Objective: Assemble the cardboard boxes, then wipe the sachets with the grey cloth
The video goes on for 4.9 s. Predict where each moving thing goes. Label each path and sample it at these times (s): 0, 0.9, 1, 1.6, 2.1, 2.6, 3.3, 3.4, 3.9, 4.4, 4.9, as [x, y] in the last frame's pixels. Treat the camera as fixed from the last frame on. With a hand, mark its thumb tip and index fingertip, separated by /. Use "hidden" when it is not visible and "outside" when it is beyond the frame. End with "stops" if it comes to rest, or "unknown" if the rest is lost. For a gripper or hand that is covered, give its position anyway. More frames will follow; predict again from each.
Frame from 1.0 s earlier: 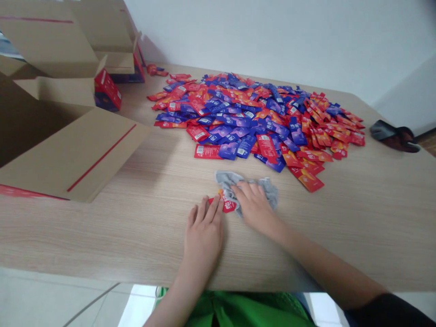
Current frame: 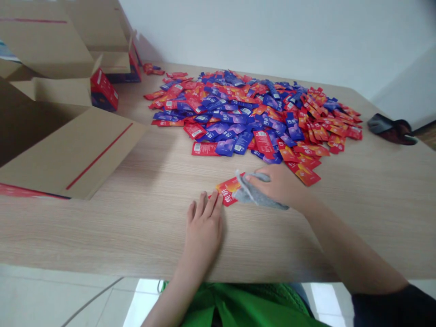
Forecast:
grey cloth: [258, 191] [233, 179] [228, 192] [252, 187] [274, 181] [278, 182] [274, 180] [257, 177] [269, 180] [281, 186] [281, 195]
red sachet: [228, 191] [227, 195] [235, 185] [226, 192] [239, 187] [243, 196] [246, 196] [243, 196] [246, 196] [247, 195] [246, 189]
left hand: [216, 216]/[222, 197] [218, 214]/[222, 199] [218, 214]/[222, 200] [218, 215]/[223, 200] [232, 196]/[226, 182] [227, 210]/[231, 193] [229, 214]/[232, 196] [230, 214]/[231, 197] [229, 214]/[232, 196] [228, 213]/[232, 196] [228, 211]/[232, 195]
right hand: [247, 175]/[258, 187] [239, 182]/[234, 169] [228, 194]/[217, 186] [249, 194]/[234, 184] [280, 178]/[270, 171] [287, 180]/[275, 168] [270, 187]/[263, 177] [256, 189]/[247, 179] [270, 190]/[260, 182] [277, 194]/[264, 188] [288, 200]/[274, 195]

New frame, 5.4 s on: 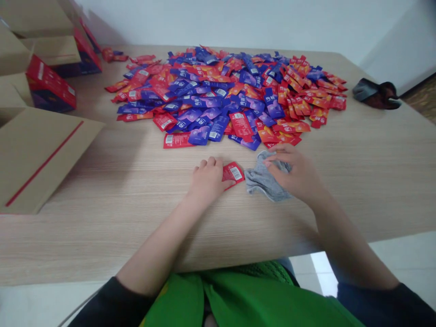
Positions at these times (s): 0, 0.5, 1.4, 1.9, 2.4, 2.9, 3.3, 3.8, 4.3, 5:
grey cloth: [267, 178] [277, 171] stops
red sachet: [230, 174] [212, 169] [223, 176] [220, 179] [225, 170] [233, 85] [216, 50] [212, 69] [213, 66] hidden
purple sachet: hidden hidden hidden hidden hidden hidden hidden hidden [205, 100] [209, 163]
left hand: [232, 179]/[222, 168] [221, 168]/[215, 165] [228, 172]/[225, 169] [226, 167]/[225, 177] [233, 172]/[230, 175] [232, 104]/[227, 102] [214, 62]/[211, 63] [205, 73]/[199, 73] [199, 111]/[205, 100] [198, 159]/[199, 164]
right hand: [266, 164]/[262, 165] [233, 165]/[225, 162] [235, 165]/[233, 167] [231, 170]/[230, 177] [241, 159]/[240, 166] [247, 80]/[249, 87] [231, 52]/[225, 54] [223, 70]/[221, 66] [214, 104]/[212, 103] [226, 151]/[216, 152]

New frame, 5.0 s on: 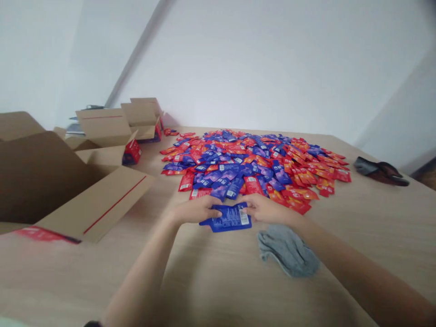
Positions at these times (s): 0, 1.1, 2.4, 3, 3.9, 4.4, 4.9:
grey cloth: [287, 250] [240, 227] [234, 242] [240, 247] [269, 229] [266, 230] [249, 234]
purple sachet: [228, 217] [223, 245] [226, 239] [230, 237] [230, 240] [229, 241] [226, 242]
left hand: [221, 213]/[220, 217] [216, 272]/[218, 253] [211, 279]/[216, 255] [212, 281]/[218, 258] [210, 280]/[219, 251] stops
right hand: [242, 208]/[234, 208] [237, 230]/[229, 217] [219, 243]/[207, 234] [221, 257]/[216, 240] [255, 239]/[242, 219] [252, 239]/[239, 219] [244, 246]/[228, 229]

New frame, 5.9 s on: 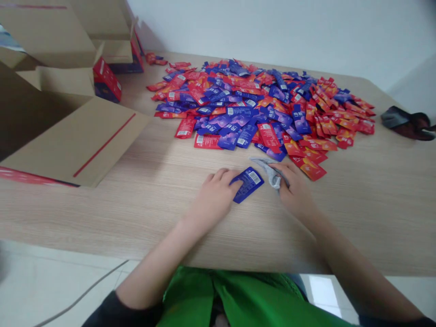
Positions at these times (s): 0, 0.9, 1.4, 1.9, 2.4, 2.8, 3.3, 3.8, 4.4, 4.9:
grey cloth: [272, 174] [256, 194] [265, 190] [279, 186] [253, 162] [238, 163] [271, 178] [247, 182] [273, 175] [267, 187]
purple sachet: [245, 183] [224, 194] [230, 193] [225, 187] [226, 187] [232, 190] [256, 195] [242, 196] [246, 192] [243, 194]
left hand: [233, 192]/[244, 187] [224, 197]/[220, 176] [221, 200]/[221, 189] [219, 198]/[216, 181] [229, 209]/[228, 190] [241, 213]/[236, 191] [238, 202]/[248, 187] [234, 219]/[231, 199] stops
right hand: [280, 177]/[267, 165] [248, 198]/[236, 196] [265, 192]/[255, 190] [277, 178]/[274, 171] [237, 164]/[233, 162] [240, 164]/[235, 159] [277, 175]/[273, 170] [249, 184]/[240, 179] [270, 181]/[262, 164] [267, 197]/[254, 177]

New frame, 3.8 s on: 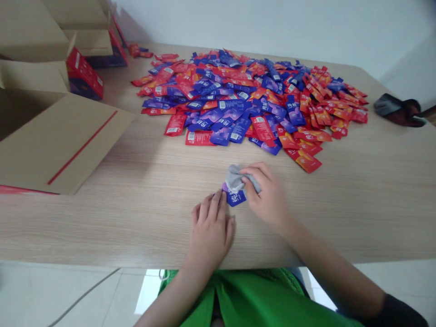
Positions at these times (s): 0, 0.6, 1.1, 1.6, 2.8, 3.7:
grey cloth: [240, 179] [269, 168] [265, 180] [243, 189] [236, 189] [273, 181]
purple sachet: [236, 193] [241, 189] [237, 191] [242, 186] stops
left hand: [230, 217]/[226, 197] [230, 217]/[227, 195] [230, 217]/[227, 195] [231, 217]/[229, 199] [231, 216]/[230, 199] [225, 208]/[227, 192]
right hand: [242, 181]/[234, 176] [265, 176]/[256, 159] [263, 192]/[249, 173] [244, 199]/[227, 187] [237, 199]/[223, 187] [284, 183]/[269, 175]

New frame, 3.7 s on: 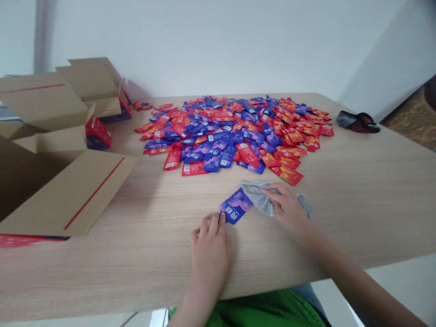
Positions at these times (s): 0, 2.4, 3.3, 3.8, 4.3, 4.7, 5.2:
grey cloth: [269, 198] [276, 203] [276, 203] [289, 202] [284, 190] [247, 208] [270, 211]
purple sachet: hidden hidden [225, 179] [240, 225] [236, 225] [230, 225] [229, 226]
right hand: [273, 198]/[259, 193] [222, 120]/[222, 121] [267, 164]/[268, 173] [262, 210]/[260, 195] [275, 192]/[267, 185] [237, 213]/[226, 210] [239, 214]/[236, 214]

